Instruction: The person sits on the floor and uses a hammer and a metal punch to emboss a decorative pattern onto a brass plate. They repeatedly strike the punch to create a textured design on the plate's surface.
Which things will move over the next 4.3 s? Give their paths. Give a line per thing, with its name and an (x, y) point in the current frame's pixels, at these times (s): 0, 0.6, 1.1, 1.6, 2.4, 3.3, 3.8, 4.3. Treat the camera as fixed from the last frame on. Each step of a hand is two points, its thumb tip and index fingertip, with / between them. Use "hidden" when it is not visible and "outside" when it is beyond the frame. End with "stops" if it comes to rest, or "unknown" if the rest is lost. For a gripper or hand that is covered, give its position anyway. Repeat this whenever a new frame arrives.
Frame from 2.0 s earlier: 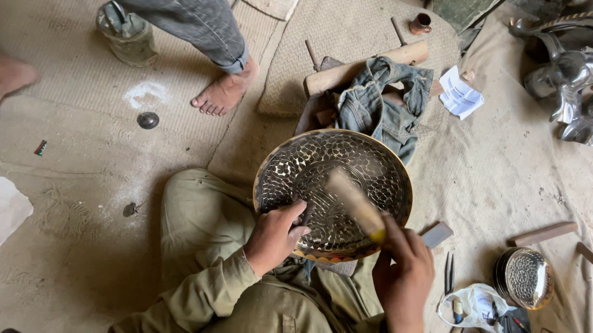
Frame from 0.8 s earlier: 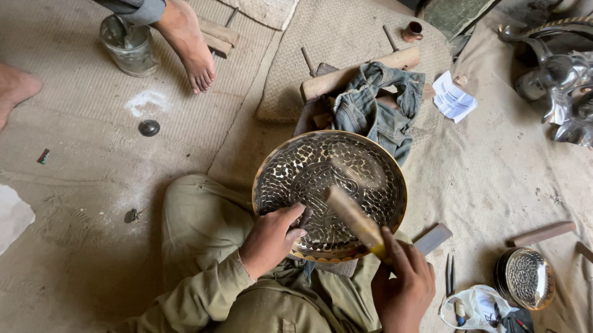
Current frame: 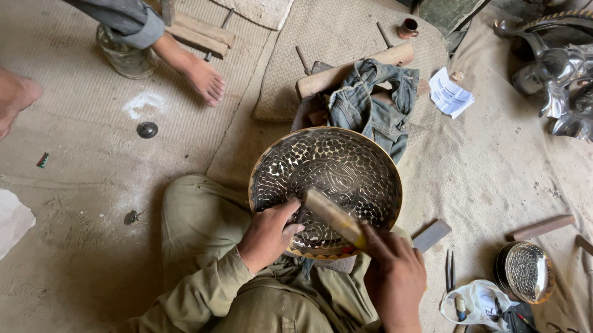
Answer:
wooden mallet stick with yellow tape: (341, 223) (357, 227) (387, 220) (373, 222) (348, 231) (412, 269) (413, 221) (418, 248)
small metal punch: (300, 205) (313, 211) (307, 209) (307, 208) (309, 213) (249, 188) (237, 184) (264, 211)
left hand: (302, 227)/(300, 206) (311, 231)/(311, 212) (311, 231)/(309, 207) (311, 231)/(310, 208) (310, 231)/(308, 212) (264, 196)/(260, 187) (242, 195)/(238, 181) (269, 206)/(266, 196)
right hand: (377, 249)/(372, 218) (361, 260)/(375, 239) (389, 251)/(401, 225) (386, 251)/(392, 226) (385, 268)/(384, 234) (363, 264)/(370, 256) (368, 232)/(379, 222) (373, 243)/(386, 232)

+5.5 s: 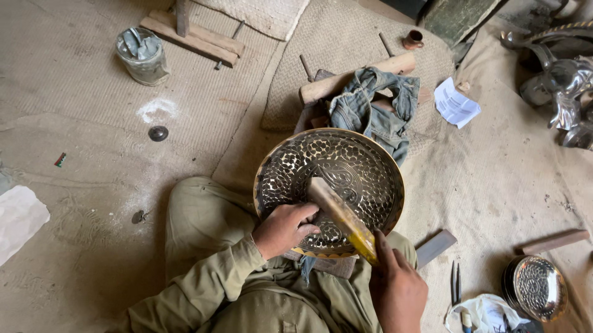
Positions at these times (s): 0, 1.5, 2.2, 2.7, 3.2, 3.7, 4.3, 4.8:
wooden mallet stick with yellow tape: (345, 219) (351, 218) (360, 218) (350, 219) (345, 222) (356, 219) (350, 218) (349, 221)

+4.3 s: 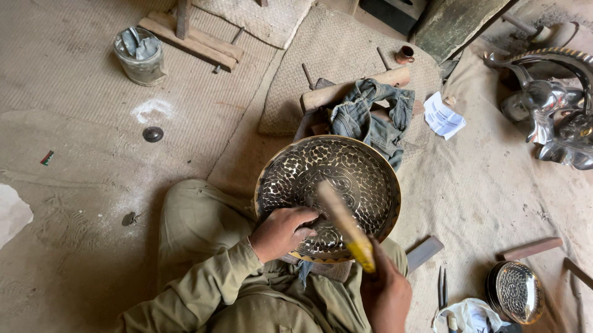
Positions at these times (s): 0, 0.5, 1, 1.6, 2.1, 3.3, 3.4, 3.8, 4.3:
wooden mallet stick with yellow tape: (347, 225) (346, 228) (361, 227) (348, 228) (360, 227) (350, 230) (343, 231) (372, 238) (360, 231)
right hand: (367, 264)/(369, 239) (369, 262)/(375, 237) (366, 258)/(375, 237) (370, 265)/(375, 242) (366, 263)/(376, 239) (362, 267)/(371, 241) (363, 269)/(369, 242) (356, 269)/(376, 249) (367, 278)/(383, 258)

